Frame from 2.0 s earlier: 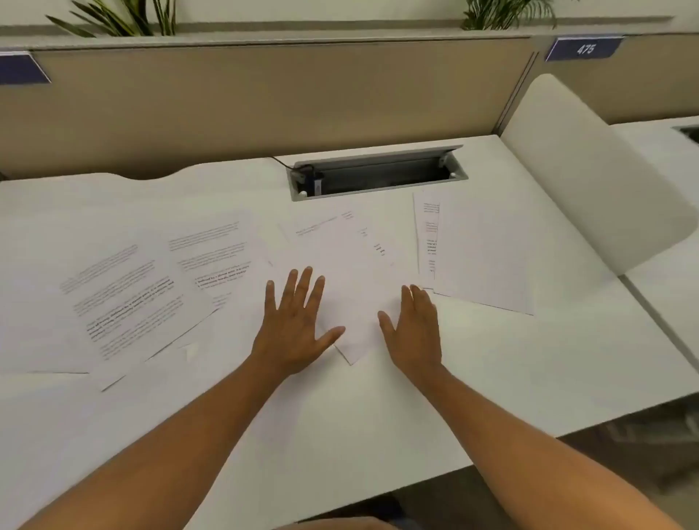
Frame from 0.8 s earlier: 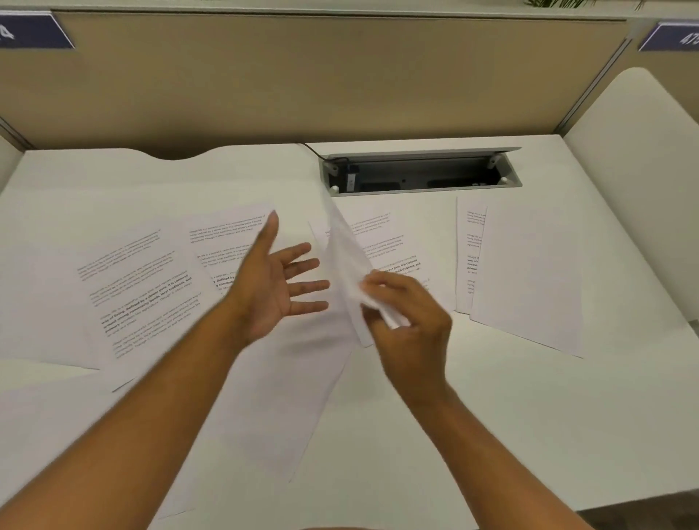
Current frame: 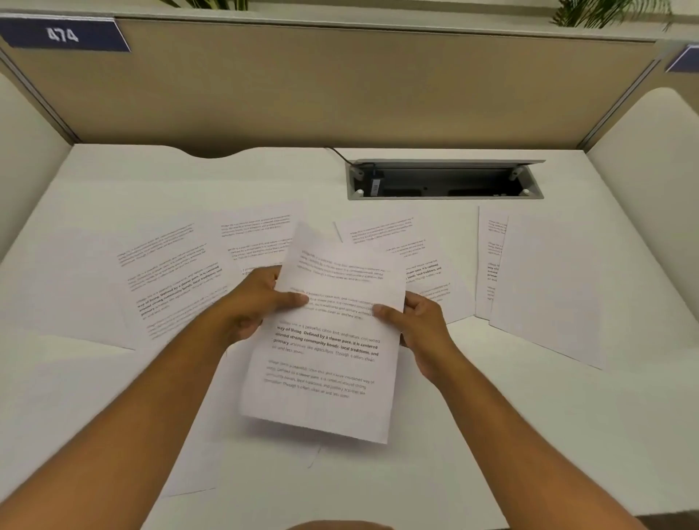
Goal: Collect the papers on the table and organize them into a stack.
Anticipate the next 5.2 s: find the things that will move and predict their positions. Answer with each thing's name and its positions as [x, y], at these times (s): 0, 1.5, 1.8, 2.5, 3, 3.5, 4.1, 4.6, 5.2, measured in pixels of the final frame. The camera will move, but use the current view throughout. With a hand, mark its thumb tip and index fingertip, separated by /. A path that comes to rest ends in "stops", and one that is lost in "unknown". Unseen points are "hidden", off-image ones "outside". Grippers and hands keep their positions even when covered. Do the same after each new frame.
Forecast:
stack of printed papers: [331, 333] [439, 313] [442, 310] [426, 306] [414, 307] [418, 302] [403, 302] [381, 301] [378, 293]
white printed sheet: [549, 286] [549, 286] [555, 296] [625, 273] [545, 286] [527, 289] [537, 288] [486, 278] hidden
white printed sheet: [491, 262] [491, 262] [491, 262] [491, 262] hidden hidden [470, 284] [409, 281] hidden
left hand: [307, 300]/[312, 279] [411, 314]/[412, 295] [416, 312]/[412, 292] [402, 310]/[398, 291] [391, 310]/[388, 290] [396, 309]/[390, 286] [380, 310]/[374, 287] [364, 290]/[371, 283] [346, 301]/[340, 282]
right hand: [374, 308]/[377, 295] [552, 334]/[599, 335] [569, 341]/[619, 333] [683, 269]/outside [522, 341]/[517, 326] [555, 311]/[601, 296] [567, 311]/[573, 301] [524, 313]/[530, 295] [469, 291]/[477, 287]

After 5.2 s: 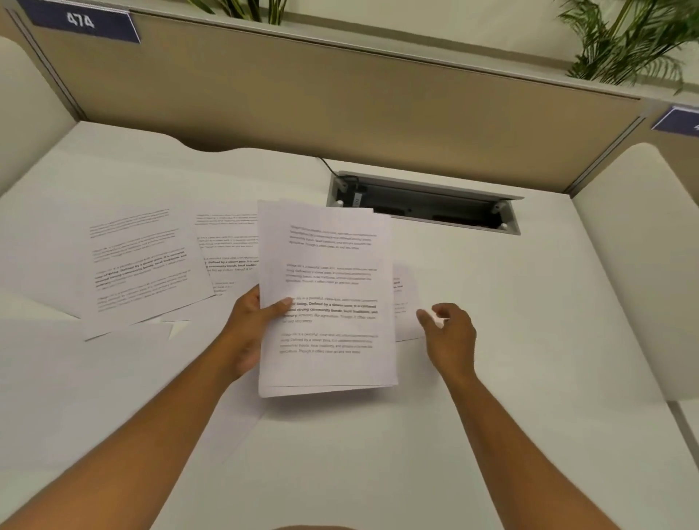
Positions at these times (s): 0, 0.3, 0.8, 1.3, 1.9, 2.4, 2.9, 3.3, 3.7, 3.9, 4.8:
stack of printed papers: [328, 298] [302, 305] [280, 302] [214, 296] [143, 276] [127, 289] [98, 276] [86, 280] [83, 277] [81, 276] [113, 278]
white printed sheet: [407, 301] [386, 282] [416, 244] [253, 288] hidden hidden hidden hidden hidden hidden hidden
white printed sheet: [235, 404] [235, 404] [235, 404] [235, 404] [235, 404] [279, 348] [249, 228] [255, 279] [250, 290] [257, 288] [299, 242]
white printed sheet: [227, 249] [227, 249] [227, 249] [227, 249] [227, 249] [227, 249] [227, 249] [227, 249] [227, 249] [208, 210] [222, 163]
left hand: [293, 301]/[292, 282] [265, 310]/[265, 290] [236, 305]/[239, 288] [161, 270]/[195, 269] [98, 275]/[110, 254] [83, 284]/[99, 265] [51, 273]/[72, 251] [33, 275]/[52, 253] [33, 272]/[52, 252] [30, 272]/[49, 252] [69, 273]/[77, 256]
right hand: [420, 310]/[431, 309] [400, 321]/[430, 300] [444, 291]/[448, 282] [267, 335]/[266, 319] [241, 364]/[311, 347] [276, 357]/[323, 350] [248, 210]/[255, 221] [193, 287]/[202, 285] [253, 276]/[301, 254] [256, 282]/[296, 264] [302, 254]/[317, 247]

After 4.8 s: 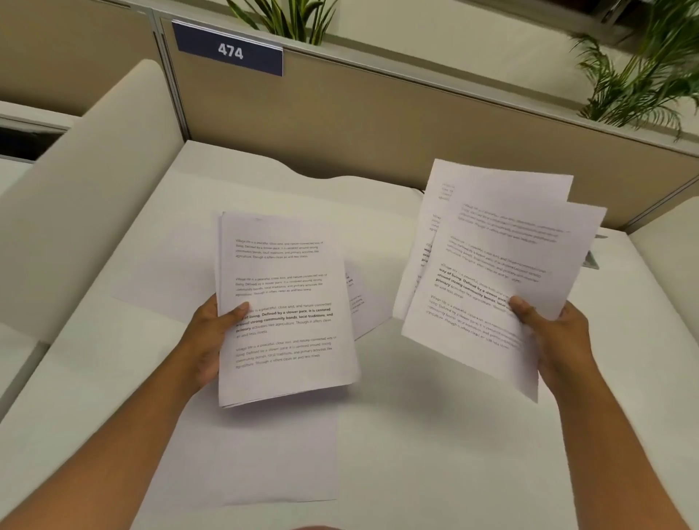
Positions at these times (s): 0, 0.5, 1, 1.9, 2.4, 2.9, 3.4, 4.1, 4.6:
stack of printed papers: [286, 309] [327, 317] [326, 315] [222, 315] [235, 321] [229, 308] [318, 324] [362, 323] [343, 310]
white printed sheet: [502, 286] [351, 318] hidden hidden hidden hidden hidden hidden hidden
white printed sheet: [364, 297] [364, 297] [364, 297] [364, 297] [364, 297] [364, 297] [364, 297] [500, 254] hidden
white printed sheet: [251, 448] [251, 448] [251, 448] [337, 392] [350, 355] [379, 328] [447, 308] [468, 311] [472, 286]
left hand: [249, 304]/[252, 287] [290, 302]/[298, 290] [292, 323]/[285, 298] [188, 334]/[187, 305] [202, 337]/[201, 308] [199, 325]/[200, 292] [290, 327]/[289, 299] [335, 326]/[333, 306] [326, 308]/[325, 298]
right hand: [512, 298]/[521, 292] [380, 323]/[385, 309] [356, 322]/[374, 297] [359, 374]/[381, 332] [343, 439]/[343, 370] [410, 359]/[414, 335] [452, 320]/[462, 313] [488, 318]/[487, 313] [484, 311]/[490, 308]

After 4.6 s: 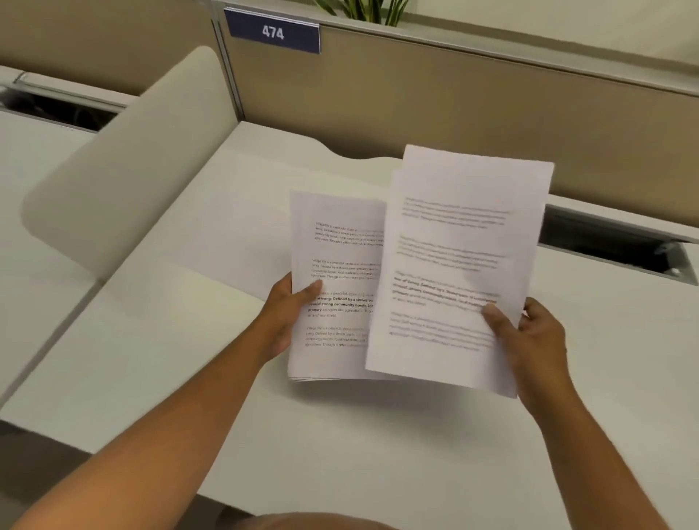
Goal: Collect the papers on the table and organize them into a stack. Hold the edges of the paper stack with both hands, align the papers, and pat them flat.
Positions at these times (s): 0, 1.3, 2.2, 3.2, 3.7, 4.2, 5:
stack of printed papers: [339, 286] [219, 296] [228, 270] [309, 251] [382, 248] [390, 266] [396, 273]
white printed sheet: [235, 235] [235, 235] [264, 195] hidden hidden hidden hidden
left hand: [320, 282]/[324, 272] [180, 311]/[183, 291] [195, 277]/[202, 260] [273, 254]/[280, 238] [357, 246]/[358, 224] [371, 264]/[368, 238] [375, 283]/[372, 250]
right hand: [486, 305]/[495, 303] [297, 257]/[308, 247] [232, 239]/[229, 224] [342, 262]/[355, 247] [413, 265]/[432, 243] [412, 270]/[431, 247] [413, 284]/[430, 259]

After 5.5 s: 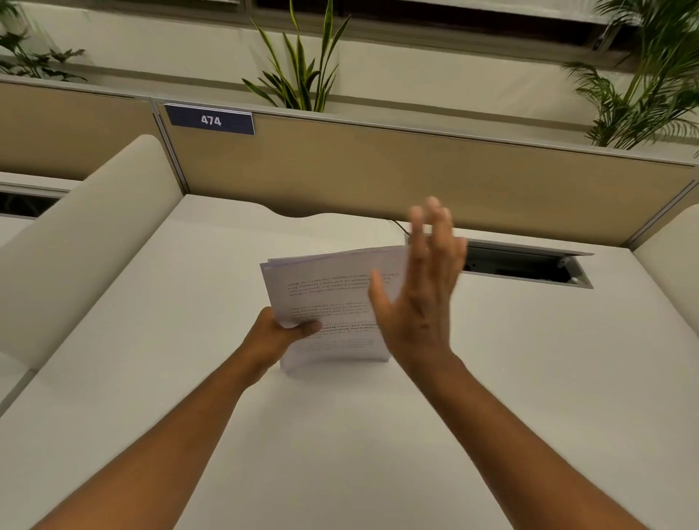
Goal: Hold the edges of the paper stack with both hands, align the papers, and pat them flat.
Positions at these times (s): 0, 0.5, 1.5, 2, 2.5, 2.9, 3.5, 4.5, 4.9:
stack of printed papers: [335, 307] [358, 309] [342, 309] stops
left hand: [323, 322]/[320, 297] [311, 312]/[307, 300] [307, 274]/[305, 278] [318, 288]/[308, 278] [326, 298]/[315, 285] [329, 302]/[313, 286] [332, 319]/[315, 298] stops
right hand: [378, 272]/[421, 211] [288, 294]/[270, 230] [368, 284]/[381, 274] [364, 295]/[376, 283] [362, 300]/[377, 280] [360, 304]/[371, 283] [362, 331]/[367, 310] [303, 301]/[328, 233] [313, 308]/[335, 244]

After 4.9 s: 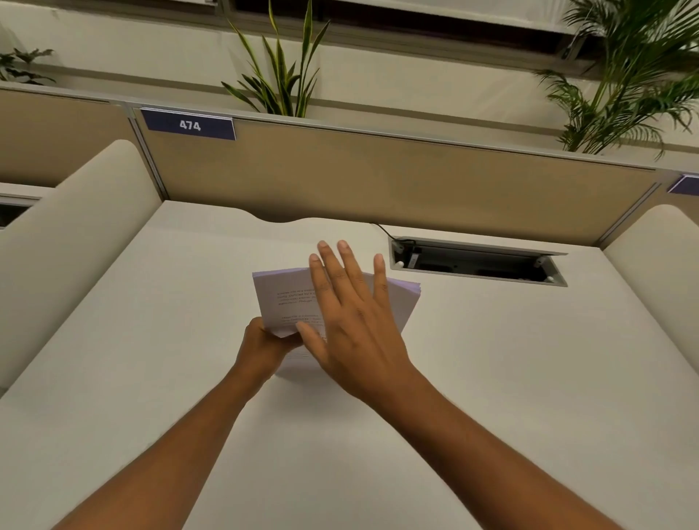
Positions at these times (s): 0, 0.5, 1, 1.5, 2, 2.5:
stack of printed papers: [331, 317] [334, 320] [330, 321] [328, 309] [316, 287] [316, 278]
left hand: [315, 324]/[303, 302] [318, 333]/[306, 307] [318, 332]/[308, 313] [283, 301]/[289, 296] [279, 280]/[278, 274] [286, 271]/[279, 269]
right hand: [299, 315]/[320, 251] [367, 308]/[437, 257] [360, 334]/[363, 320] [355, 308]/[359, 301] [336, 285]/[347, 282] [338, 271]/[354, 269]

